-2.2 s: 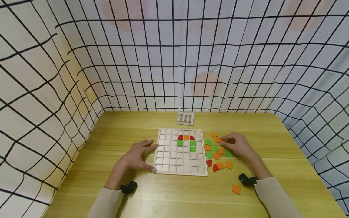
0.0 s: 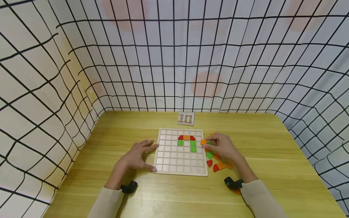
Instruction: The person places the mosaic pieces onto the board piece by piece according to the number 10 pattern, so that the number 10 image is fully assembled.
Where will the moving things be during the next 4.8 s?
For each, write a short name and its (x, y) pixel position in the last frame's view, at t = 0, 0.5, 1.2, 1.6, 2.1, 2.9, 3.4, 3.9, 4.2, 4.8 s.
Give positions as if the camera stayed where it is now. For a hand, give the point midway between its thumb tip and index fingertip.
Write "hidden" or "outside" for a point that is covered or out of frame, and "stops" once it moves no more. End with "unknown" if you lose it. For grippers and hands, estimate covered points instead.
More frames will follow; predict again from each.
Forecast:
orange square tile: (203, 142) (191, 144) (182, 148) stops
right hand: (206, 143) (194, 145) (185, 148) (184, 149) (184, 149) (191, 147) (205, 146) (219, 148) (223, 152) (224, 152)

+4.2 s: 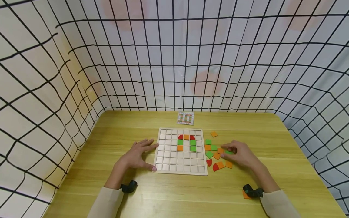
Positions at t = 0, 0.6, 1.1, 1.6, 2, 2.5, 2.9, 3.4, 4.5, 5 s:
orange square tile: (221, 151) (221, 150) (220, 147) (215, 144) (204, 144) (191, 147) (182, 152) (180, 154) stops
right hand: (223, 151) (224, 151) (224, 148) (218, 145) (207, 146) (194, 148) (186, 152) (183, 154) (189, 151) (204, 149)

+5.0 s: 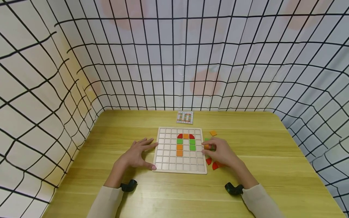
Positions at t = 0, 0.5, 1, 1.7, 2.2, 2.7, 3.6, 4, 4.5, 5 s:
orange square tile: (228, 163) (228, 163) (228, 163) (228, 163) (228, 163) (227, 161) (207, 152) (200, 152) (194, 153) (193, 153)
right hand: (204, 148) (218, 148) (224, 150) (227, 159) (229, 163) (228, 161) (209, 153) (201, 153) (195, 153) (194, 154)

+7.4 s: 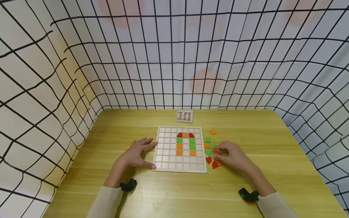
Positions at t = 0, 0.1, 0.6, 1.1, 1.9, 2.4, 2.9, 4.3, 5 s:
red quarter-circle tile: (215, 165) (215, 165) (214, 164) (212, 156) (214, 154) (214, 154) (213, 153) (202, 155) (193, 159)
right hand: (214, 153) (215, 155) (216, 163) (214, 157) (216, 155) (216, 155) (217, 154) (204, 155) (196, 158)

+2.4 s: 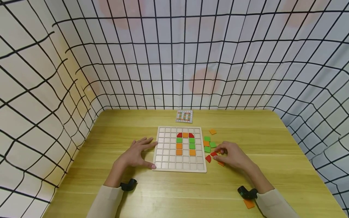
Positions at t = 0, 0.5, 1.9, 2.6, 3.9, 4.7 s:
red quarter-circle tile: (213, 154) (213, 153) (202, 154) (193, 159) stops
right hand: (216, 155) (217, 154) (204, 155) (195, 158) (203, 155) (229, 165)

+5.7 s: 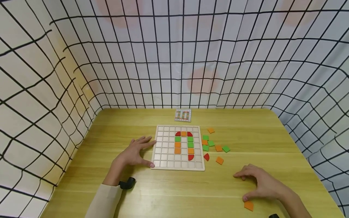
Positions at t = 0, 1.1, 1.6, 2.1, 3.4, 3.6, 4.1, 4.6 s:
orange square tile: (249, 205) (230, 168) (230, 169) (228, 164) (190, 154) (187, 155) (184, 157) (184, 158)
right hand: (240, 185) (230, 162) (231, 168) (229, 164) (192, 155) (188, 156) (187, 158) (190, 155)

